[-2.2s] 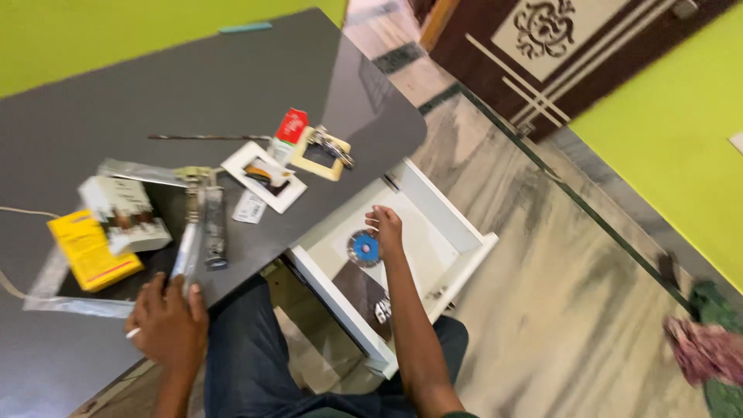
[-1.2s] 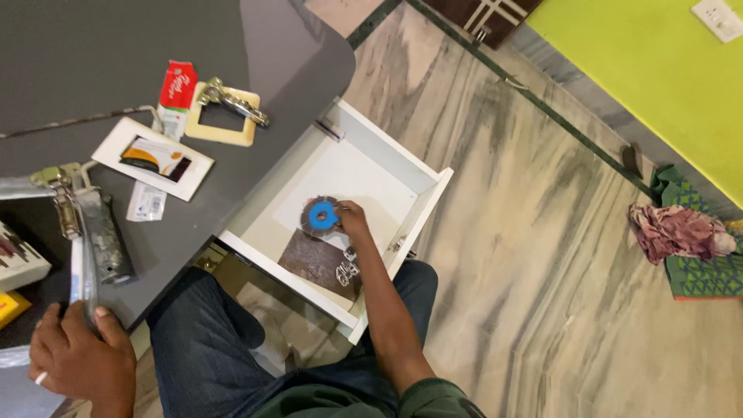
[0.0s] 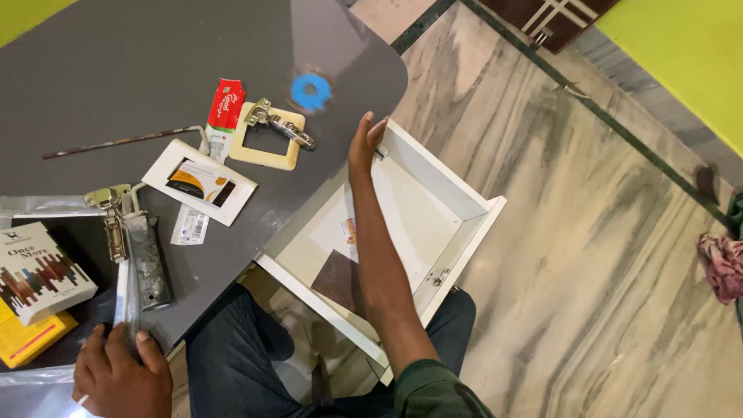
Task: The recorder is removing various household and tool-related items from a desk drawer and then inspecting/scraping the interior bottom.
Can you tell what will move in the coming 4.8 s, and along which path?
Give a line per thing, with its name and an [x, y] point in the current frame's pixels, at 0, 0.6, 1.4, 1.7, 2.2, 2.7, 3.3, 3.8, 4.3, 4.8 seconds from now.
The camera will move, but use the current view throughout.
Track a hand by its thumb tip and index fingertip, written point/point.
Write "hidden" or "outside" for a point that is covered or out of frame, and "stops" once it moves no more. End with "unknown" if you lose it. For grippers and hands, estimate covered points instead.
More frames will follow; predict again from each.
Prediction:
small colorful card: [349, 232] [347, 226] [355, 233] [356, 225] [369, 146] [333, 60] stops
bunch of metal hinge plates: [380, 321] [380, 321] [380, 321] [380, 321] [380, 321] [380, 321] [386, 296] [374, 276] [368, 263] [185, 258]
left hand: [137, 347]/[124, 345] [119, 359]/[105, 349] [125, 349]/[115, 342] [128, 351]/[116, 345] [139, 347]/[123, 346] [136, 342]/[124, 338] [137, 342]/[126, 330] [147, 344]/[134, 333] [153, 336]/[139, 332] [149, 359]/[127, 354]
right hand: [373, 118]/[382, 121] [341, 245]/[365, 223] [348, 248]/[374, 238] [365, 231]/[367, 222] [386, 143]/[392, 137] [385, 138]/[401, 136] [379, 294]/[389, 260] [376, 292]/[385, 263] [368, 268]/[379, 255] [202, 265]/[210, 244]

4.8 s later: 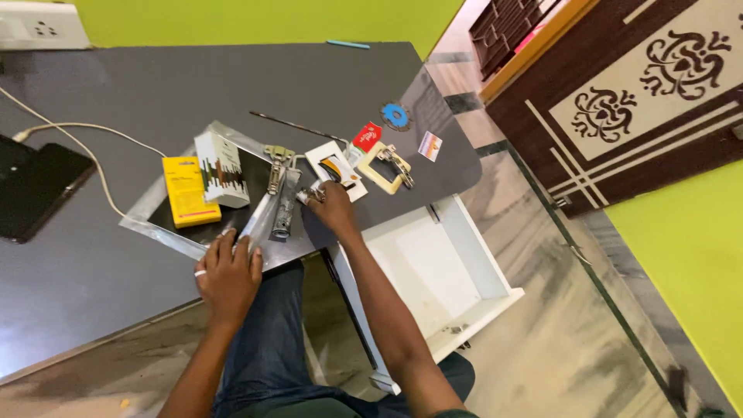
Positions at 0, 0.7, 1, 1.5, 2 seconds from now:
bunch of metal hinge plates: [311, 193] [337, 190] stops
brown rectangular sheet: [416, 292] [412, 285] [418, 294] [434, 284] [480, 289]
left hand: [255, 250]/[244, 237] [256, 235]/[252, 225] [255, 229]/[251, 221] [267, 212]/[262, 200] [275, 210]/[269, 199]
right hand: [308, 205]/[321, 193] [405, 291]/[424, 288] [410, 288]/[428, 291] [433, 287]/[436, 285] [474, 298]/[481, 299]

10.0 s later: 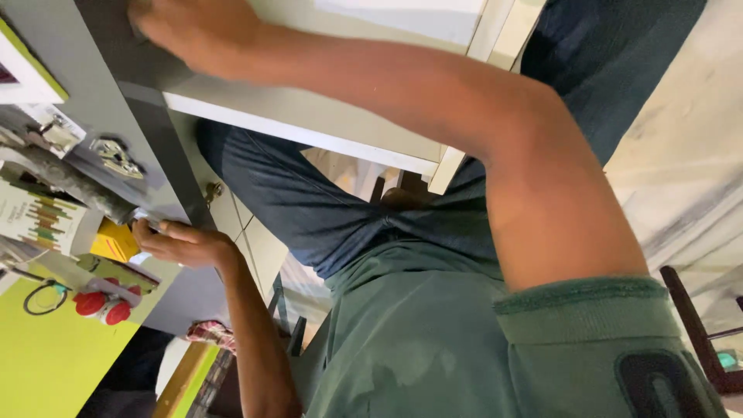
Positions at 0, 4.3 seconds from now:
left hand: [159, 226]/[141, 220] [180, 212]/[166, 207]
right hand: [159, 30]/[147, 14] [354, 24]/[350, 8]

